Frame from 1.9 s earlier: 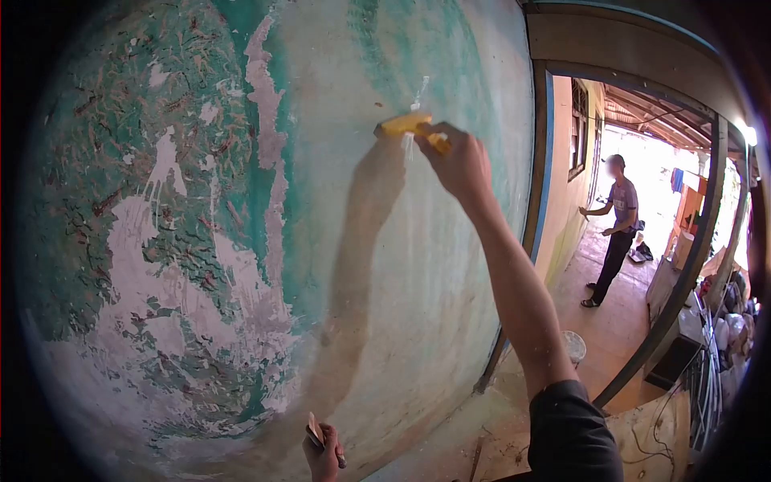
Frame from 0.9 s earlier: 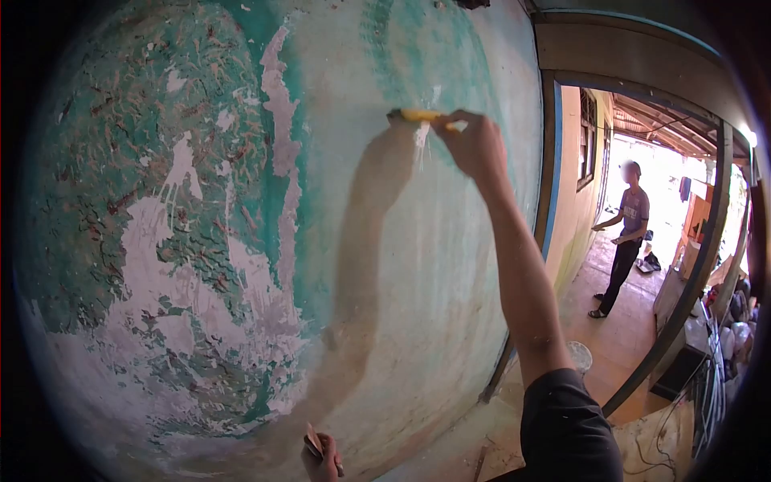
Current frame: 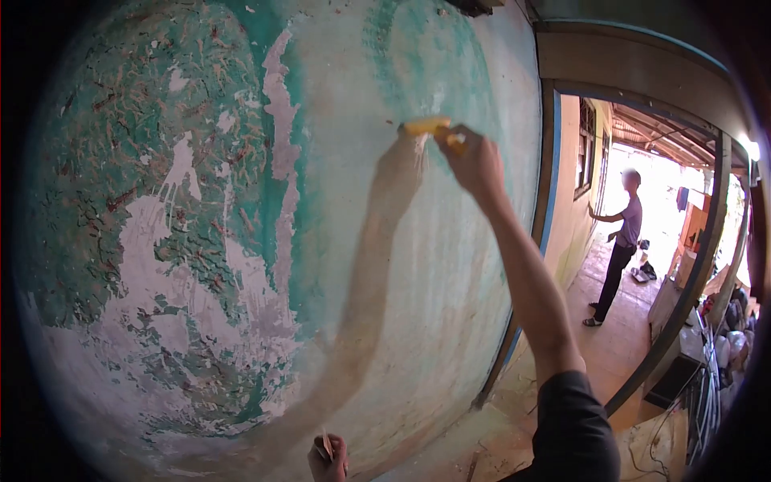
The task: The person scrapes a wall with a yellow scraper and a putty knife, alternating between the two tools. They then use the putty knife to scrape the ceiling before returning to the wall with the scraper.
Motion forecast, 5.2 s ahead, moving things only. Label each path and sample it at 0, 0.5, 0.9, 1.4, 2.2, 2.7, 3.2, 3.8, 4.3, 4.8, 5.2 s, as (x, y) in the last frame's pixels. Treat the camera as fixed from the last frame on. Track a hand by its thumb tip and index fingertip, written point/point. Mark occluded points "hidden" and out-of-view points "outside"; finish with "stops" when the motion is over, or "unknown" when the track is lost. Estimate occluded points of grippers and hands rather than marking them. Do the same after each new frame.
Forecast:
yellow scraper: (431, 128) (437, 113) (441, 155) (425, 451) (430, 297) (422, 339) (409, 320) (401, 334) (427, 282) (410, 320) (418, 302)
metal putty knife with dark green handle: (329, 447) (332, 437) (349, 445) (366, 462) (380, 459) (387, 451) (357, 446) (351, 452) (338, 453) (348, 451) (336, 457)
left hand: (340, 443)/(338, 446) (348, 436)/(347, 439) (362, 439)/(354, 434) (376, 459)/(374, 462) (392, 455)/(391, 458) (398, 448)/(398, 451) (369, 439)/(369, 439) (360, 450)/(360, 450) (350, 449)/(350, 449) (357, 447)/(356, 445) (349, 454)/(348, 450)
right hand: (439, 139)/(448, 130) (443, 118)/(452, 114) (450, 164)/(457, 166) (433, 455)/(439, 451) (442, 303)/(439, 310) (426, 355)/(432, 343) (413, 334)/(420, 324) (405, 348)/(412, 341) (429, 295)/(437, 293) (413, 334)/(421, 327) (422, 315)/(431, 311)

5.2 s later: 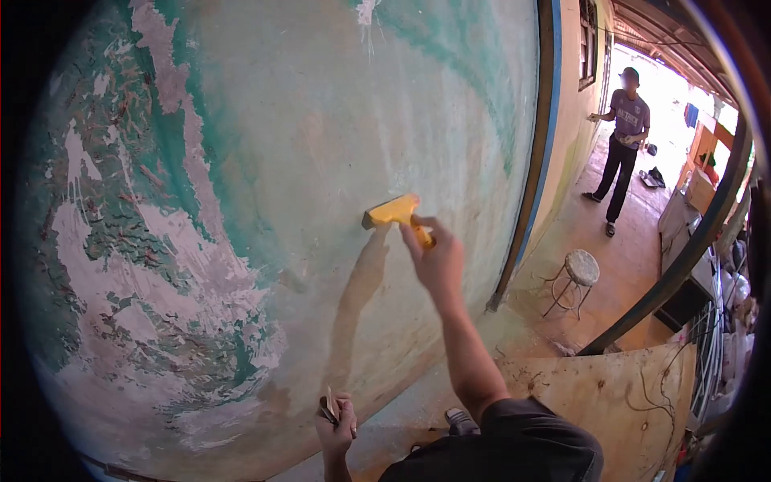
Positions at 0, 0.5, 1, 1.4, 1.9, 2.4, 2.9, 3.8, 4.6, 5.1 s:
yellow scraper: (400, 213) (402, 213) (415, 171) (407, 184) (415, 166) (411, 202) (458, 55) (429, 212) (447, 201) (467, 171)
metal putty knife with dark green handle: (335, 408) (339, 406) (338, 387) (345, 380) (353, 375) (353, 376) (342, 369) (376, 358) (371, 345) (381, 337)
left hand: (348, 403)/(347, 399) (350, 402)/(350, 398) (349, 381)/(348, 377) (357, 378)/(356, 374) (365, 372)/(362, 367) (366, 372)/(365, 369) (355, 367)/(353, 363) (389, 353)/(388, 349) (386, 337)/(383, 334) (396, 330)/(394, 325)
right hand: (406, 229)/(418, 222) (407, 229)/(416, 227) (418, 189)/(431, 183) (411, 200)/(423, 194) (417, 183)/(431, 170) (416, 210)/(426, 196) (462, 65)/(475, 59) (433, 230)/(442, 220) (453, 217)/(460, 210) (471, 184)/(477, 181)

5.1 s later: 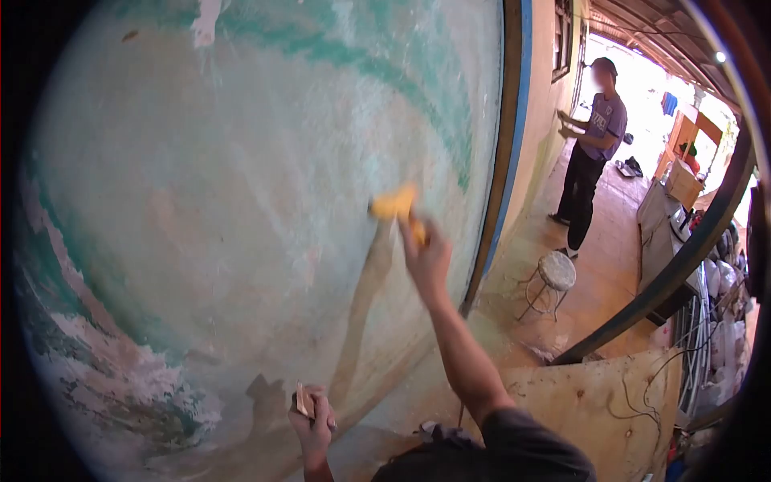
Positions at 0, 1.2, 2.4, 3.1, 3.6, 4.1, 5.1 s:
yellow scraper: (399, 206) (393, 231) (426, 199) (474, 90) (475, 74) (445, 138) (441, 135)
metal putty knife with dark green handle: (306, 405) (332, 400) (339, 380) (343, 392) (346, 396) (360, 387) (346, 385)
left hand: (322, 397)/(320, 391) (349, 396)/(346, 389) (354, 374)/(353, 368) (358, 387)/(357, 381) (362, 389)/(359, 381) (370, 382)/(369, 375) (360, 376)/(356, 368)
right hand: (404, 223)/(414, 216) (402, 234)/(415, 222) (436, 201)/(445, 193) (474, 100)/(485, 101) (475, 89)/(485, 91) (449, 151)/(458, 150) (443, 150)/(455, 146)

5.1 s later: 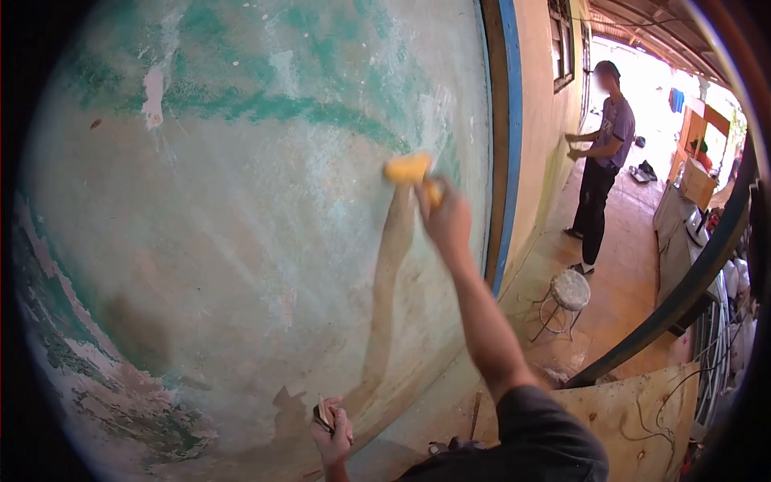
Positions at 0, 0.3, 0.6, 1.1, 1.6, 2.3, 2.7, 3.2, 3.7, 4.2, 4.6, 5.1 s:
yellow scraper: (413, 171) (410, 148) (435, 118) (430, 198) (460, 170) (455, 211) (473, 344) (405, 434) (309, 478) outside outside outside
metal putty knife with dark green handle: (326, 416) (323, 422) (311, 420) (331, 417) (255, 379) (252, 378) (260, 380) (344, 468) outside outside outside outside
left hand: (340, 409)/(338, 401) (332, 418)/(331, 410) (323, 412)/(322, 404) (341, 412)/(339, 406) (264, 369)/(261, 361) (264, 363)/(259, 351) (279, 381)/(282, 375) (350, 467)/(350, 470) outside outside outside outside
right hand: (415, 187)/(430, 181) (419, 149)/(434, 142) (436, 132)/(450, 129) (431, 212)/(441, 209) (459, 180)/(465, 184) (454, 223)/(459, 226) (474, 353)/(478, 353) (410, 442)/(415, 434) outside/(322, 480) outside outside outside

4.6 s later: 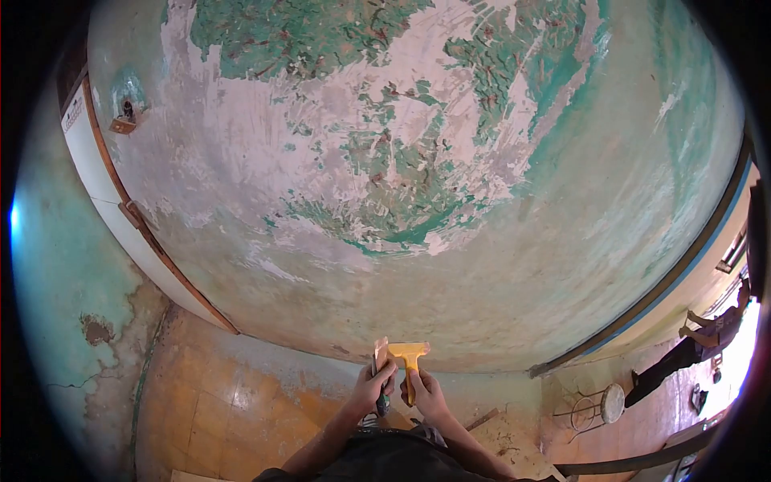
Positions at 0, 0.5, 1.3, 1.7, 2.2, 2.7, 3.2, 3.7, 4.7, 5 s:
yellow scraper: (410, 354) (391, 357) (338, 353) (315, 353) (299, 352) (333, 388) (306, 361) (314, 335) (337, 329) (328, 333)
metal putty knife with dark green handle: (382, 368) (379, 374) (337, 375) (321, 380) (385, 360) (451, 285) (462, 227) (483, 242) (471, 195) (479, 180)
left hand: (393, 365)/(395, 371) (391, 372)/(401, 361) (325, 353)/(344, 353) (290, 358)/(321, 348) (288, 352)/(298, 348) (331, 391)/(340, 390) (302, 360)/(312, 360) (311, 335)/(322, 337) (335, 333)/(346, 336) (327, 334)/(336, 338)
right hand: (413, 372)/(405, 379) (394, 382)/(396, 382) (347, 395)/(347, 396) (333, 392)/(331, 397) (410, 356)/(404, 353) (474, 242)/(462, 267) (488, 221)/(468, 242) (480, 234)/(471, 251) (552, 208)/(513, 209) (534, 199)/(487, 204)

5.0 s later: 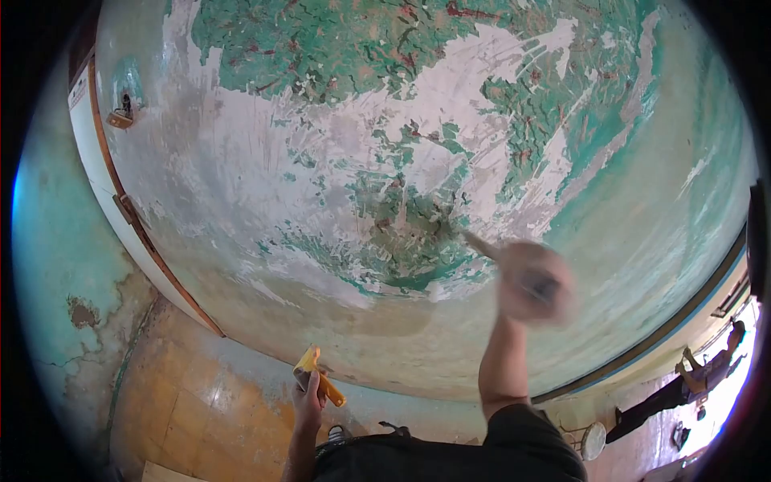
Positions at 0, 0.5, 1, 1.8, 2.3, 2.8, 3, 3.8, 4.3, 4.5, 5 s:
yellow scraper: (316, 371) (317, 360) (319, 354) (330, 361) (326, 365) (324, 360) (328, 355) (327, 358) (313, 360) (305, 365) (299, 375)
metal putty knife with dark green handle: (501, 258) (526, 247) (487, 219) (500, 179) (508, 178) (531, 172) (484, 146) (479, 101) (451, 96) (514, 112) (658, 117)
left hand: (315, 373)/(324, 376) (316, 363)/(326, 367) (319, 358)/(328, 362) (331, 368)/(340, 371) (326, 373)/(336, 375) (335, 369)/(331, 377) (339, 367)/(336, 372) (337, 372)/(335, 378) (322, 374)/(318, 381) (314, 380)/(308, 387) (307, 390)/(303, 395)
right hand: (559, 292)/(505, 284) (630, 312)/(559, 283) (609, 290)/(539, 259) (594, 148)/(528, 173) (581, 155)/(530, 190) (671, 209)/(575, 199) (620, 107)/(545, 126) outside/(511, 67) outside/(494, 64) (684, 48)/(579, 97) unknown

